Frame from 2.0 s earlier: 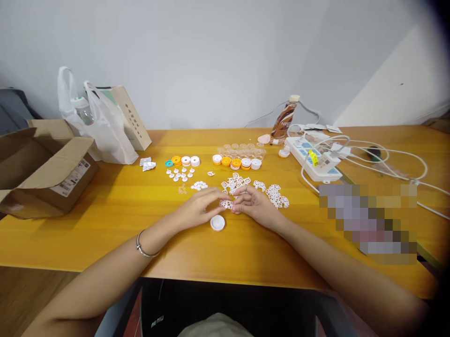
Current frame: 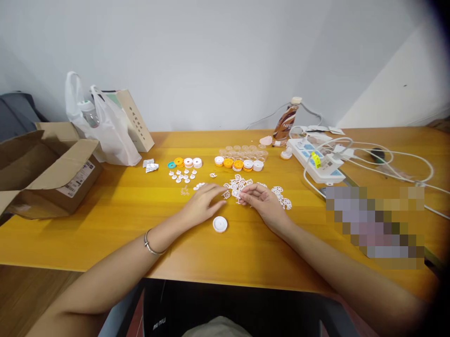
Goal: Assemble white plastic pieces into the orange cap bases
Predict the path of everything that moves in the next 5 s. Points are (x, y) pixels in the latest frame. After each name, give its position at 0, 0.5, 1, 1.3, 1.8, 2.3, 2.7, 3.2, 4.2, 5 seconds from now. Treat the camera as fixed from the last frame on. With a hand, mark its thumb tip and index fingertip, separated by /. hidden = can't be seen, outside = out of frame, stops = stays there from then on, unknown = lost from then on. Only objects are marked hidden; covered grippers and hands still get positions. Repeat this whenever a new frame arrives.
stack of white plastic pieces: (239, 199) (238, 198) (233, 199) (231, 203) (229, 204) (230, 204) (231, 203) (231, 201) (219, 220) (221, 221)
left hand: (225, 202)/(230, 190) (224, 205)/(224, 206) (216, 198)/(221, 183) (224, 207)/(231, 203) (227, 208)/(232, 202) (229, 208)/(234, 203) (231, 207)/(230, 198) (234, 206)/(232, 201) (221, 222)/(224, 221) (222, 224)/(220, 224)
right hand: (240, 195)/(243, 194) (238, 199)/(241, 195) (237, 202)/(241, 198) (236, 206)/(238, 200) (235, 206)/(238, 200) (236, 206)/(240, 199) (236, 206)/(241, 202) (236, 205)/(242, 201) (222, 234)/(222, 222) (221, 235)/(223, 223)

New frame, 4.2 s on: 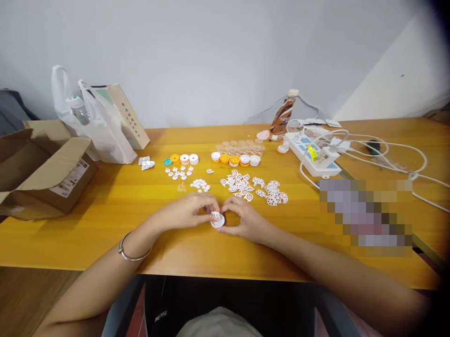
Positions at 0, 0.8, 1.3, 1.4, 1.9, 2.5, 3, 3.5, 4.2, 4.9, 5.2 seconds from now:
white and orange cap base: (218, 222) (218, 221) (223, 206) (224, 205) (226, 199) (227, 201) (221, 195) (224, 199) (227, 200) stops
stack of white plastic pieces: (216, 215) (218, 216) (220, 199) (221, 197) (225, 191) (224, 194) (218, 188) (222, 192) (225, 192) stops
clear plastic cover: (219, 148) (219, 148) (219, 148) (219, 148) (219, 148) (217, 140) (211, 174) (221, 185) (224, 188) stops
left hand: (217, 218)/(221, 216) (218, 219)/(217, 219) (220, 200)/(221, 196) (219, 198)/(221, 195) (216, 151)/(214, 150) (218, 137)/(216, 137) (204, 167)/(210, 167) (220, 181)/(220, 177) (221, 187)/(228, 179) (220, 189)/(228, 182) (227, 193)/(225, 184)
right hand: (219, 229)/(219, 217) (218, 230)/(220, 218) (221, 213)/(219, 202) (223, 212)/(221, 199) (227, 202)/(224, 195) (227, 206)/(222, 197) (221, 198)/(218, 194) (223, 200)/(220, 197) (230, 196)/(227, 201) (227, 201)/(225, 200) (225, 204)/(223, 195)

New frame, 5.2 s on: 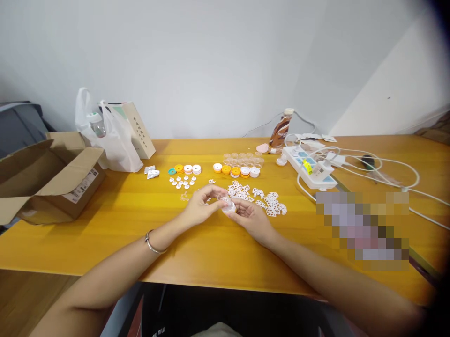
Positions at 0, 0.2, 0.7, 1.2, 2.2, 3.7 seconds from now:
left hand: (228, 203)/(227, 194) (230, 202)/(222, 197) (226, 201)/(228, 187) (221, 196)/(227, 181) (230, 203)/(228, 197) (234, 208)/(232, 205)
right hand: (227, 213)/(224, 205) (226, 212)/(225, 206) (228, 208)/(225, 206) (229, 208)/(226, 209) (230, 208)/(228, 210) (234, 208)/(226, 212)

